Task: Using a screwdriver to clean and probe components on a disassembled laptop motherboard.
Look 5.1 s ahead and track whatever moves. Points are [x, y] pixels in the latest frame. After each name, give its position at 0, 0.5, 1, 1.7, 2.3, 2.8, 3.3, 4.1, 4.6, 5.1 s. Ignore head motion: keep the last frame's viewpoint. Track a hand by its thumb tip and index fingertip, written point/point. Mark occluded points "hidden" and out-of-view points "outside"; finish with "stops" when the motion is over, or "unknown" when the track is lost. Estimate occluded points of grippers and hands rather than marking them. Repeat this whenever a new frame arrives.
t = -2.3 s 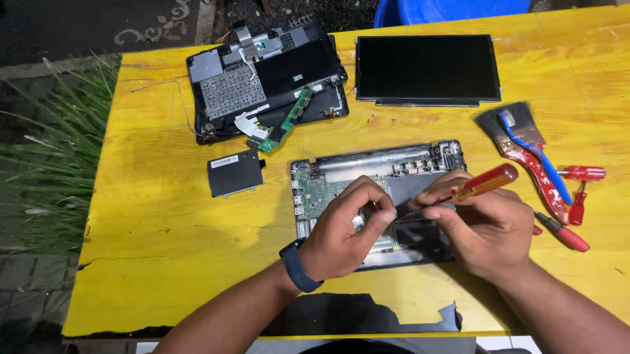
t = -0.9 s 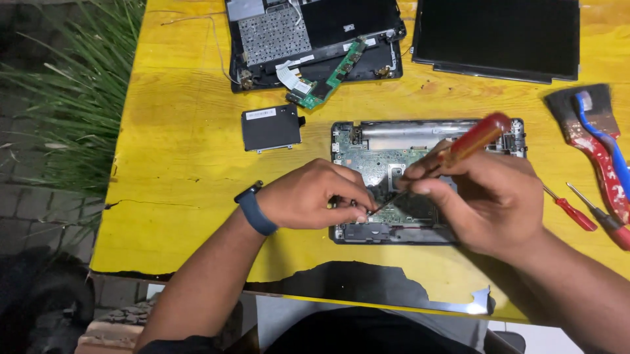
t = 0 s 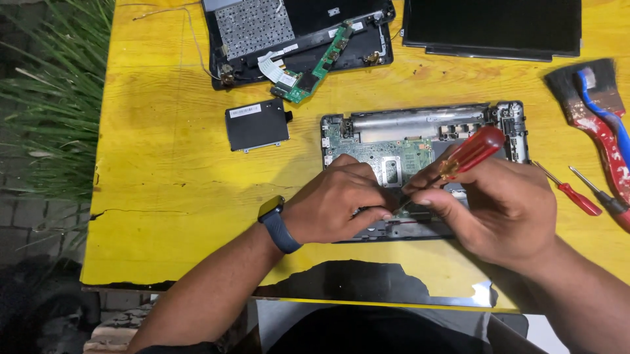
long screwdriver with translucent red handle: [446, 173] [440, 229] [458, 196] [455, 191] [460, 189] [490, 182] [460, 193] [459, 199] [448, 198] [468, 193]
left hand: [391, 216]/[378, 214] [382, 208]/[381, 228] [396, 223]/[394, 225] [394, 224]/[399, 217] [393, 219]/[389, 216] [388, 222]/[385, 218] [379, 201]/[381, 202] stops
right hand: [417, 201]/[424, 184] [433, 232]/[405, 230] [433, 220]/[432, 205] [425, 224]/[429, 192] [428, 214]/[429, 194] [452, 202]/[454, 186] [431, 213]/[431, 196] [427, 219]/[431, 202] [425, 219]/[423, 201] [433, 211]/[435, 194]

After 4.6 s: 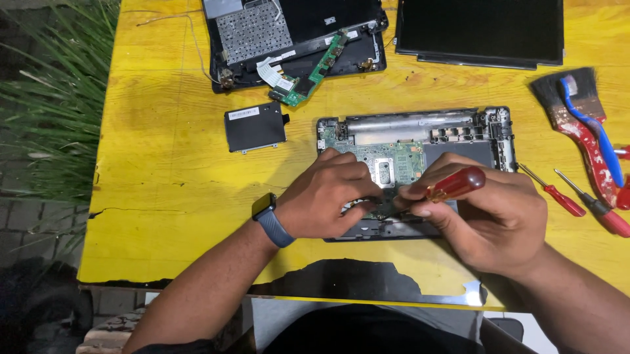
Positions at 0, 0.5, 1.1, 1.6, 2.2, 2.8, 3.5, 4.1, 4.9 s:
long screwdriver with translucent red handle: [436, 193] [455, 187] [579, 253] [563, 256] [558, 248] [567, 239] [577, 248] [570, 253] [562, 306]
left hand: [369, 202]/[377, 197] [370, 202]/[375, 200] [368, 207]/[370, 208] stops
right hand: [415, 212]/[413, 196] [423, 205]/[425, 189] [538, 238]/[537, 241] [523, 245]/[523, 240] [520, 240]/[517, 238] [527, 230]/[524, 230] [538, 236]/[533, 235] [526, 241]/[522, 242] [510, 277]/[512, 279]

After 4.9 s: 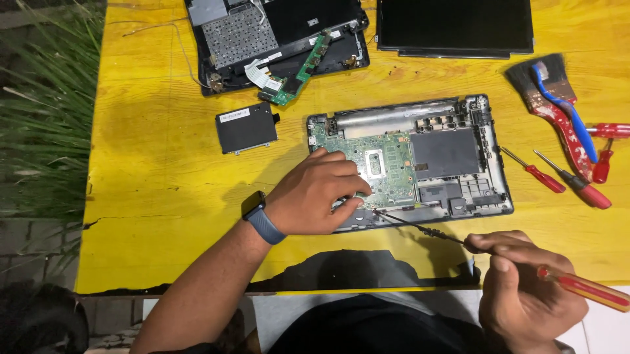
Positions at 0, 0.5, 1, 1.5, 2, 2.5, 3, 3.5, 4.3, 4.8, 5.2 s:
long screwdriver with translucent red handle: [547, 273] [571, 281] [549, 239] [550, 229] [566, 222] [453, 121] [391, 132] [371, 149] [356, 177] [348, 171] [349, 176]
left hand: [360, 198]/[365, 195] [360, 198]/[367, 195] [362, 200]/[365, 198] [361, 200]/[366, 197] [345, 176]/[348, 176] [344, 189]/[352, 188] [342, 205]/[342, 202] [342, 207]/[342, 205] [340, 215]/[337, 212] [348, 213]/[332, 203] [340, 199]/[335, 207]
right hand: [498, 252]/[500, 254] [522, 254]/[526, 257] [513, 228]/[512, 230] [514, 224]/[511, 224] [523, 211]/[521, 213] [420, 147]/[418, 138] [369, 160]/[373, 151] [355, 173]/[357, 155] [344, 187]/[348, 196] [336, 201]/[335, 194] [346, 191]/[342, 188]

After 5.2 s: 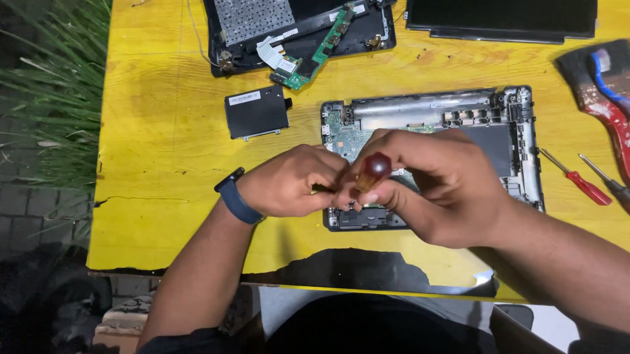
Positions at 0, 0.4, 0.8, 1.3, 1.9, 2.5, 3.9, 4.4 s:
long screwdriver with translucent red handle: [363, 183] [364, 181] [364, 170] [388, 161] [443, 132] [488, 96] [409, 111] [400, 121]
left hand: [353, 199]/[346, 206] [350, 211]/[343, 202] [356, 220]/[361, 193] [347, 202]/[352, 201] [348, 204]/[339, 206] [344, 204]/[345, 201] [369, 168]/[370, 164] [366, 169]/[366, 166]
right hand: [359, 200]/[354, 196] [358, 202]/[350, 186] [355, 200]/[353, 186] [366, 188]/[363, 164] [408, 158]/[405, 138] [444, 124]/[456, 114] [391, 135]/[387, 121] [386, 144]/[378, 123]

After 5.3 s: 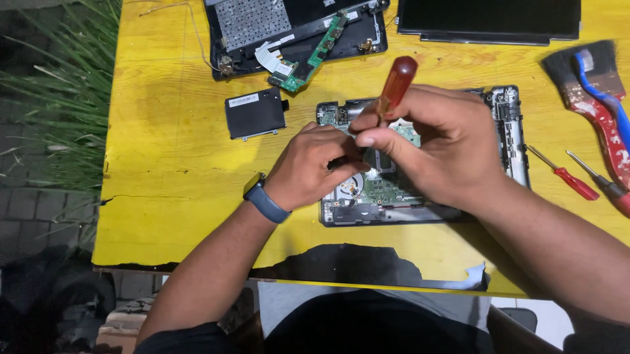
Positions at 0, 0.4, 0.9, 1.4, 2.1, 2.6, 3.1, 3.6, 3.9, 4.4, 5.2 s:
long screwdriver with translucent red handle: [385, 108] [376, 119] [382, 111] [390, 111] [416, 93] [425, 84] [438, 70] [446, 59] [434, 51] [425, 47] [434, 64]
left hand: [366, 167]/[359, 163] [364, 166]/[363, 164] [368, 165]/[362, 161] [351, 164]/[359, 163] [354, 168]/[346, 177] [360, 169]/[349, 168] [357, 168]/[354, 171] [354, 168]/[348, 167] [339, 162]/[338, 159] [371, 150]/[375, 150] [328, 192]/[335, 194]
right hand: [359, 140]/[360, 124] [365, 145]/[367, 124] [366, 133]/[363, 115] [373, 132]/[371, 118] [393, 115]/[394, 105] [400, 108]/[404, 98] [411, 99]/[415, 87] [415, 89]/[420, 77] [408, 89]/[414, 76] [405, 89]/[408, 83] [406, 103]/[406, 88]

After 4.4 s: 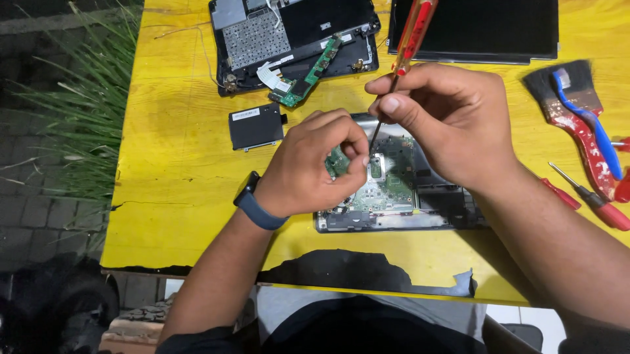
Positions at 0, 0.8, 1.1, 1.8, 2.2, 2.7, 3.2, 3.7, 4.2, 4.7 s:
long screwdriver with translucent red handle: [401, 67] [407, 81] [401, 83] [403, 80] [408, 73] [411, 72] [412, 72] [412, 71] [404, 76] [405, 74]
left hand: [357, 158]/[358, 158] [321, 198]/[328, 200] [331, 208]/[333, 208] [340, 201]/[335, 208] [334, 204]/[327, 212] [334, 206]/[330, 207] [336, 203]/[333, 207] [333, 213]/[333, 204] [331, 212]/[331, 205] [328, 203]/[336, 204]
right hand: [384, 103]/[387, 98] [384, 116]/[384, 103] [381, 121]/[382, 105] [383, 120]/[386, 103] [387, 112]/[391, 101] stops

